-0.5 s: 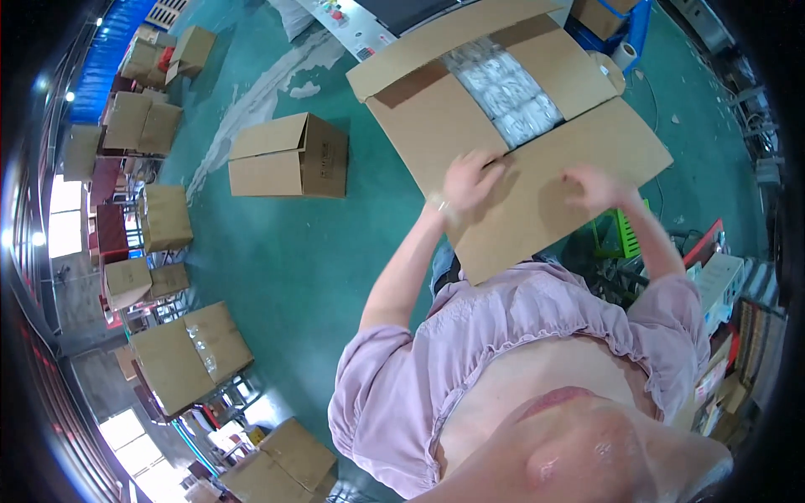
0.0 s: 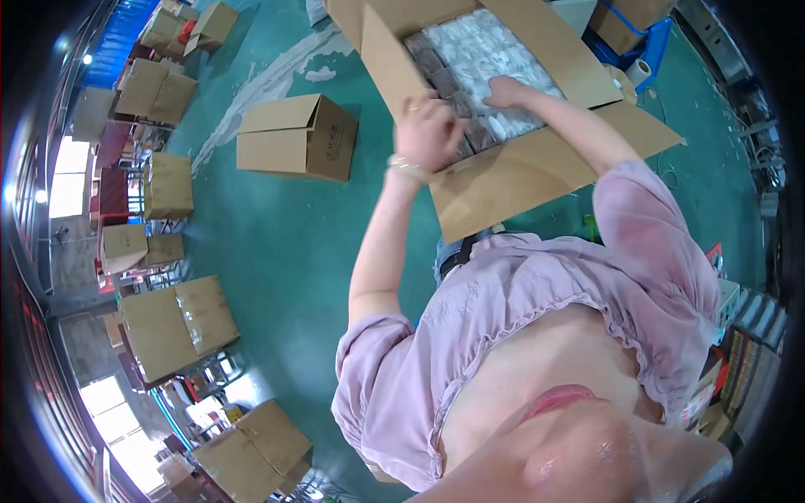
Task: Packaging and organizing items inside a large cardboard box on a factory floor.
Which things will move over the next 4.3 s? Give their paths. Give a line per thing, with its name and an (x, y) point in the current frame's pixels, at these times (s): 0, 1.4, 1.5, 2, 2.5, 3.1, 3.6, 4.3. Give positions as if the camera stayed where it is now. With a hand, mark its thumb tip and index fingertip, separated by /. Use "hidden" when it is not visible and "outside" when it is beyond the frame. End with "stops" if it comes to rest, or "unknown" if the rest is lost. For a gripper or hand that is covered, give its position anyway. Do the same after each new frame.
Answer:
large cardboard box of wrapped items: (488, 91) (404, 104) (400, 104) (439, 90) (475, 94) (480, 93) (464, 91) (475, 95)
small plastic-wrapped pack: (506, 106) hidden hidden hidden outside (508, 94) hidden hidden
left hand: (463, 125)/(451, 122) (400, 179)/(393, 171) (399, 182)/(392, 174) (395, 192)/(390, 183) (442, 195)/(430, 167) (428, 195)/(422, 186) (425, 184)/(423, 183) (425, 140)/(438, 167)

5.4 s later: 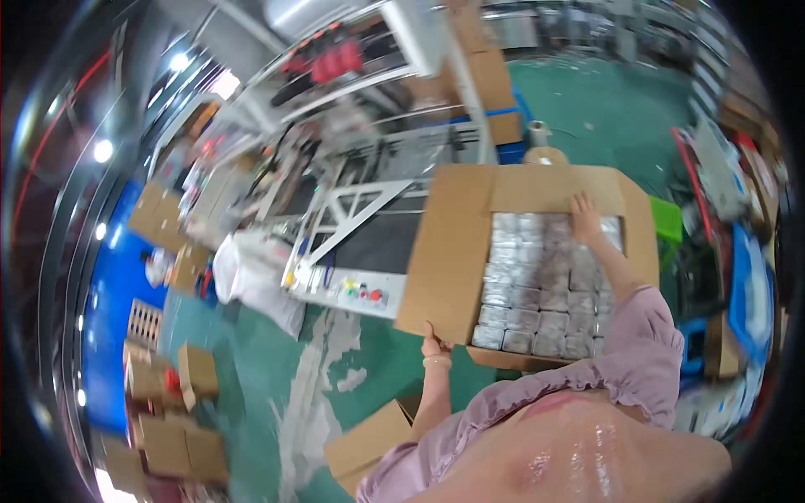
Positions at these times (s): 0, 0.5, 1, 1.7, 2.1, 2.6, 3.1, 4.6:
large cardboard box of wrapped items: (548, 279) (534, 250) (525, 260) (569, 257) (550, 257) (554, 254) (554, 259) (478, 280)
left hand: (434, 318)/(442, 319) (449, 306)/(424, 293) (467, 261)/(444, 254) (503, 279)/(503, 280) (476, 304)/(468, 300) (497, 301)/(491, 298) (485, 292)/(479, 292) (387, 426)/(393, 426)
right hand: (585, 225)/(587, 204) (575, 128)/(572, 111) (525, 162)/(542, 162) (536, 170)/(545, 167) (585, 221)/(588, 199) (655, 257)/(642, 262) (628, 255)/(629, 256) (376, 370)/(375, 367)

